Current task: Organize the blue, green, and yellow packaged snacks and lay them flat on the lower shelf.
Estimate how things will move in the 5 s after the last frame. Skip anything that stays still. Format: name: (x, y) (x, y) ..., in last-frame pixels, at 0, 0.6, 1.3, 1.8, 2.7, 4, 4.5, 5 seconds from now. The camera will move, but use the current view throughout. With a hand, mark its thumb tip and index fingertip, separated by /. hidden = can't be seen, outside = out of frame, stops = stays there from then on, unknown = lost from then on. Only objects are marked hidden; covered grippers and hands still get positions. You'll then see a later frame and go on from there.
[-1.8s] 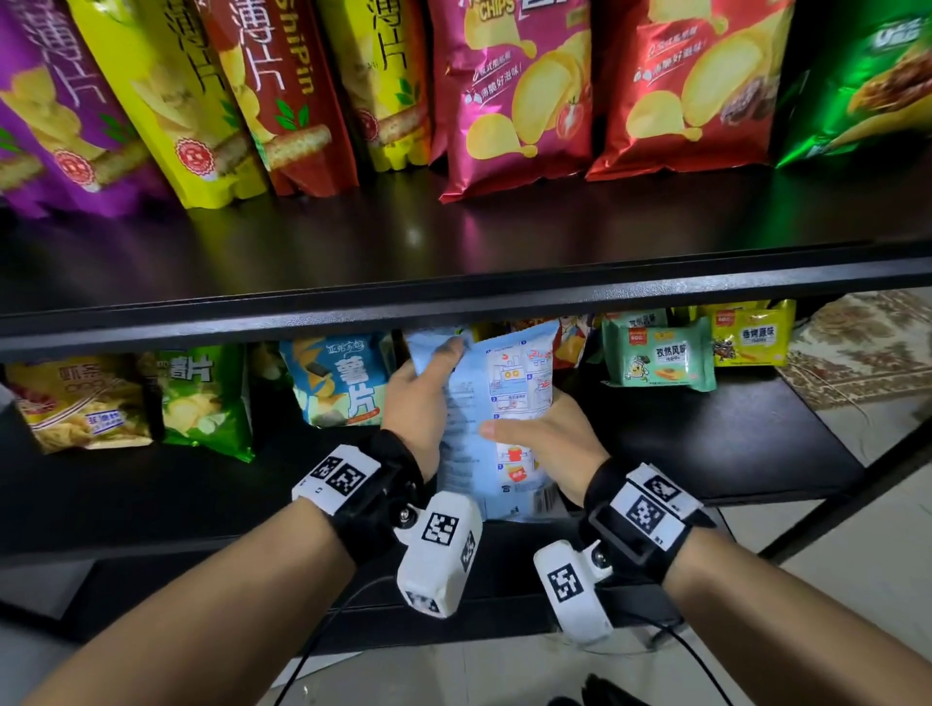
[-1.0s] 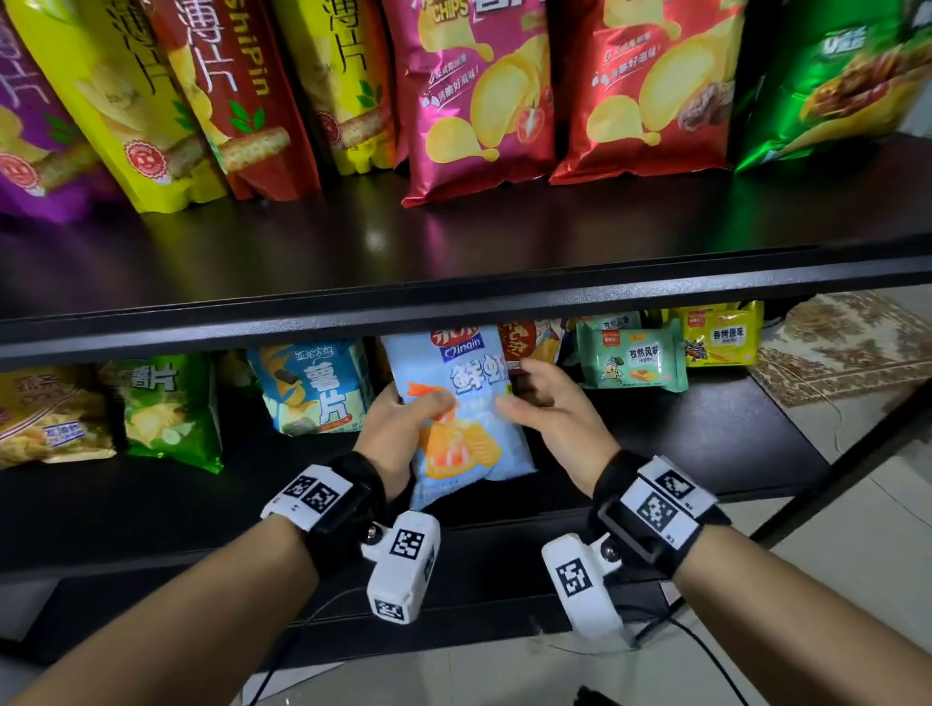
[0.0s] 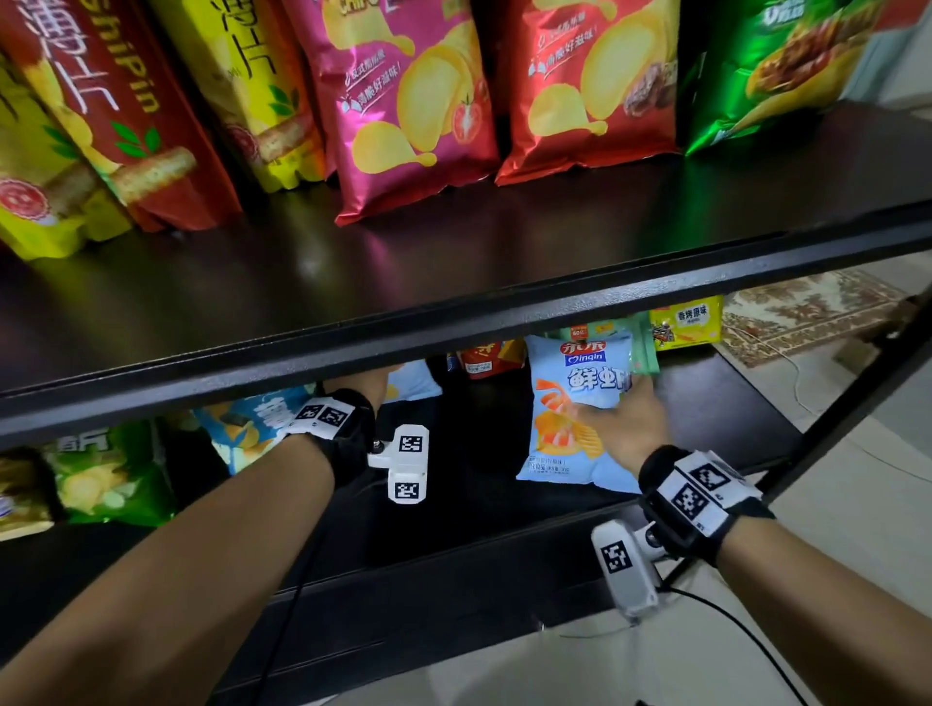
light blue shrimp chip bag: (409, 381) (423, 389) (394, 455) (391, 463) (427, 438) (420, 463) (415, 430) (448, 455)
left hand: (403, 352)/(393, 359) (426, 368)/(401, 386) (404, 470)/(372, 413) (349, 393)/(368, 403) (398, 473)/(374, 387) (400, 407)/(404, 392) (428, 426)/(384, 389) (401, 528)/(413, 425)
right hand: (561, 405)/(608, 383) (558, 366)/(601, 327) (388, 449)/(386, 410) (416, 369)/(412, 414) (434, 397)/(428, 401) (411, 431)/(403, 404) (442, 409)/(444, 450) (450, 379)/(413, 427)

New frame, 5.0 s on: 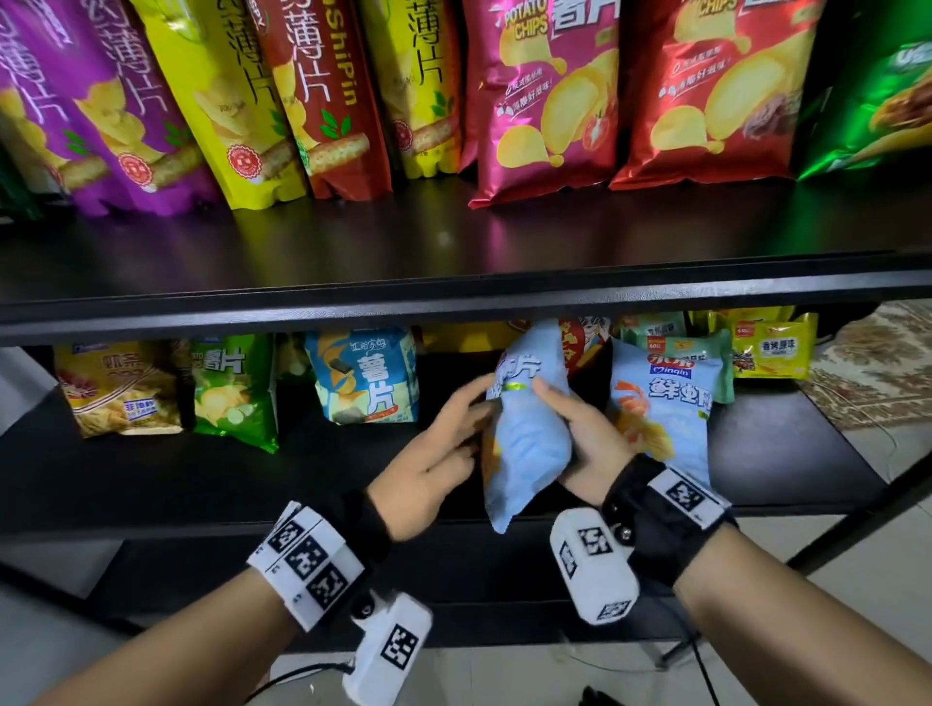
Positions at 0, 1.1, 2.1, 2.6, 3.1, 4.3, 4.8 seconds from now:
light blue shrimp chip bag: (661, 408) (661, 408) (657, 417) (564, 388) (524, 367) (532, 367) (537, 366)
light blue shrimp chip bag: (524, 422) (490, 398) (488, 377) (478, 367) hidden hidden hidden
left hand: (476, 475)/(500, 389) (505, 436)/(479, 387) (481, 358)/(465, 344) (472, 345)/(479, 353) (470, 358)/(488, 360) (516, 375)/(471, 341) (517, 372)/(478, 340)
right hand: (538, 355)/(496, 393) (487, 422)/(491, 371) (627, 414)/(668, 410) (546, 427)/(582, 377) (493, 385)/(534, 343) (574, 332)/(588, 331) (604, 317)/(604, 317)

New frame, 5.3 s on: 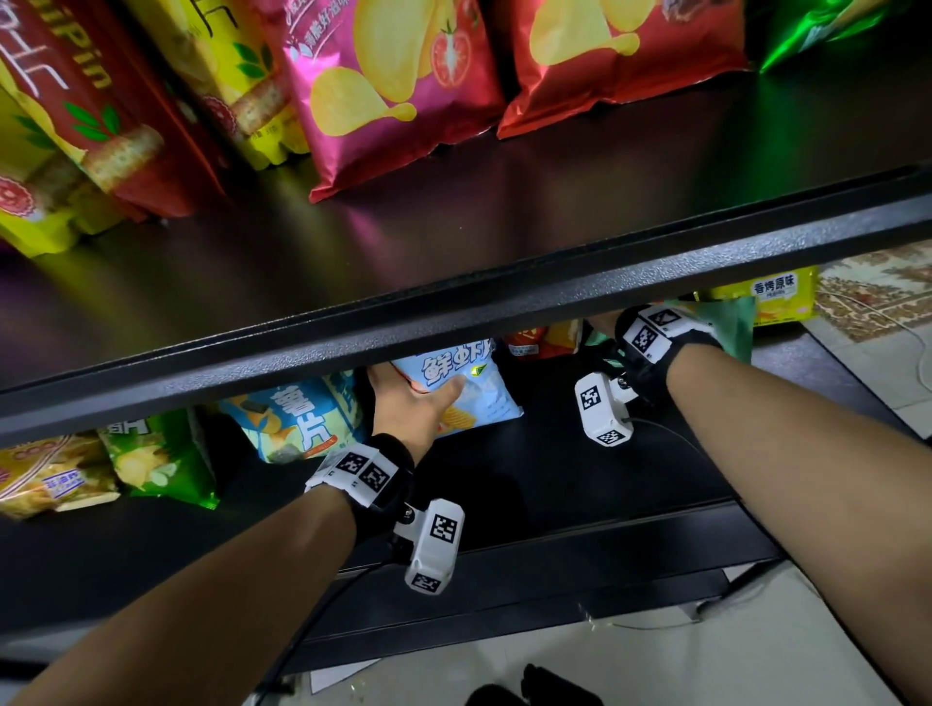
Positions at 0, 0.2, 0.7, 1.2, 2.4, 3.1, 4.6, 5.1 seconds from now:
light blue shrimp chip bag: (463, 381) (473, 378) (480, 373) (474, 374) (400, 393) stops
mint green snack pack: (724, 326) (724, 326) (678, 333) (653, 328) (635, 337) stops
teal seaweed potato chip bag: (296, 418) (296, 418) (296, 418) (296, 418) (308, 415) (299, 455) (349, 472) (333, 459)
left hand: (458, 377)/(411, 349) (467, 371)/(421, 344) (483, 389)/(430, 345) (482, 387)/(426, 352) (256, 405)/(235, 385) (265, 466)/(227, 415) (302, 478)/(282, 452) (298, 538)/(253, 440)
right hand: (572, 287)/(569, 300) (575, 290)/(580, 290) (634, 359)/(764, 315) (666, 348)/(713, 292) (261, 379)/(282, 372) (280, 434)/(263, 392) (342, 377)/(356, 386) (318, 428)/(351, 368)

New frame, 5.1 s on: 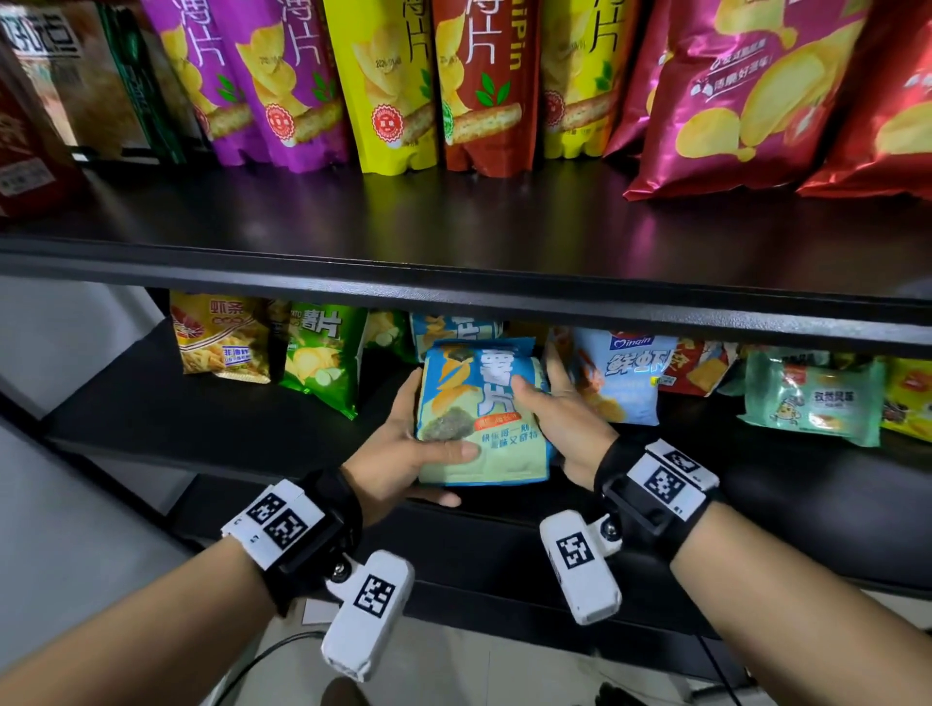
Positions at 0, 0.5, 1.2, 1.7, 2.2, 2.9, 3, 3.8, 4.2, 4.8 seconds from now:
teal seaweed potato chip bag: (482, 412) (489, 413) (453, 406) (466, 417) (464, 433) (460, 430) (466, 430) (474, 397) (404, 398) (366, 409)
left hand: (483, 461)/(447, 371) (459, 468)/(453, 378) (497, 415)/(437, 362) (443, 443)/(430, 377) (456, 396)/(445, 368) (426, 387)/(424, 381) (429, 384)/(429, 378) (454, 440)/(427, 357) (426, 408)/(407, 378) (371, 419)/(314, 369)
right hand: (504, 380)/(532, 340) (513, 442)/(518, 353) (494, 458)/(468, 375) (479, 418)/(492, 373) (469, 381)/(474, 358) (474, 406)/(466, 395) (477, 414)/(467, 398) (475, 396)/(493, 376) (465, 434)/(442, 370) (426, 428)/(422, 373)

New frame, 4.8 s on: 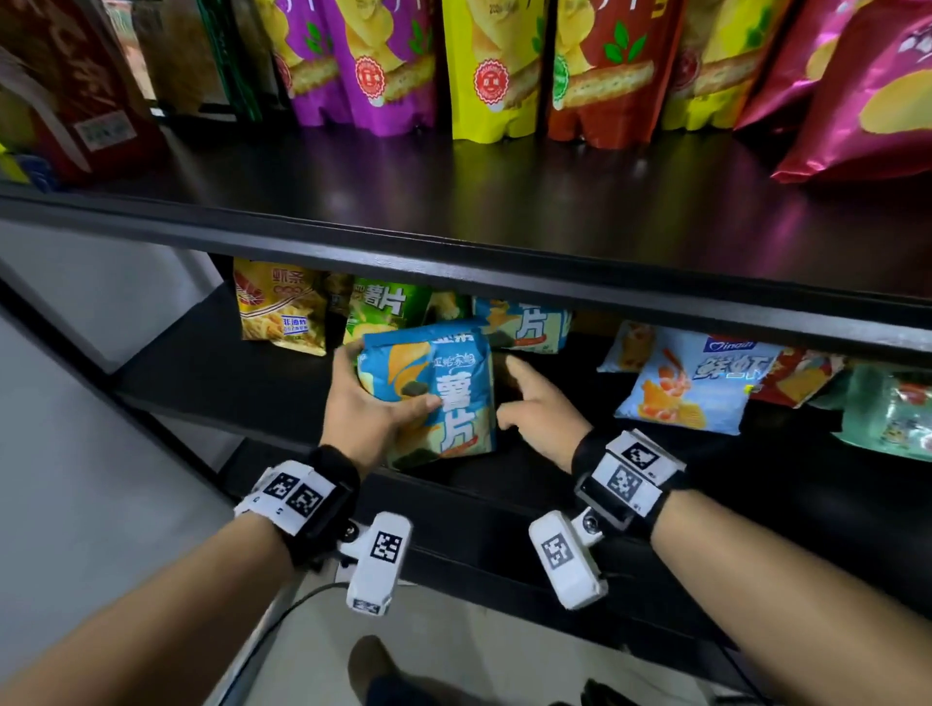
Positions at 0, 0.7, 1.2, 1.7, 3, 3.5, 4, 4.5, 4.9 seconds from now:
teal seaweed potato chip bag: (428, 393) (379, 360) stops
teal seaweed potato chip bag: (521, 325) (503, 331) (495, 336) (535, 378) (598, 455) (609, 453) (608, 443) (617, 407) (638, 438)
left hand: (437, 405)/(378, 348) (372, 360)/(320, 326) (376, 365)/(305, 320) (464, 376)/(413, 321) (527, 358)/(533, 369) (553, 427)/(530, 383) (557, 436)/(530, 390) (487, 375)/(479, 319) (561, 441)/(538, 365)
right hand: (491, 419)/(487, 360) (533, 319)/(542, 315) (523, 320)/(523, 327) (565, 379)/(575, 377) (574, 357)/(564, 394) (610, 335)/(605, 399) (569, 399)/(566, 383) (577, 382)/(567, 363) (626, 342)/(571, 371)

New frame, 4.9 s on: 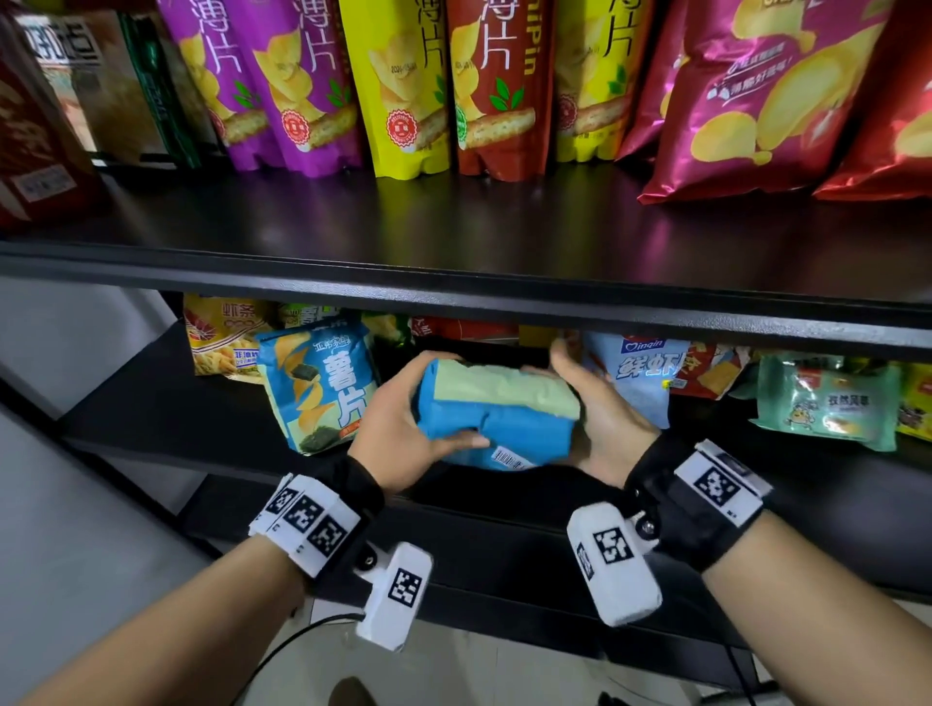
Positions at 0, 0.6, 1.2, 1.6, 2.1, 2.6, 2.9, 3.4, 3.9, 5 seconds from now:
teal seaweed potato chip bag: (319, 384) (319, 384) (319, 384) (319, 384) (319, 384) (319, 384) (319, 384) (319, 384) (319, 384) (350, 383)
teal seaweed potato chip bag: (497, 413) (482, 446) (490, 445) (500, 431) (480, 405) (469, 379) (453, 398) (483, 393) (465, 424) (494, 359)
left hand: (493, 442)/(467, 374) (466, 401)/(457, 406) (465, 413)/(450, 409) (478, 439)/(468, 347) (450, 369)/(453, 370) (514, 417)/(472, 368) (453, 393)/(429, 375) (466, 413)/(429, 379) (447, 427)/(432, 402) (354, 413)/(290, 362)
right hand: (544, 348)/(503, 378) (490, 400)/(488, 402) (514, 419)/(510, 387) (526, 380)/(501, 386) (513, 396)/(484, 396) (491, 442)/(492, 363) (526, 412)/(514, 374) (489, 426)/(506, 385) (473, 452)/(504, 374) (514, 327)/(514, 345)

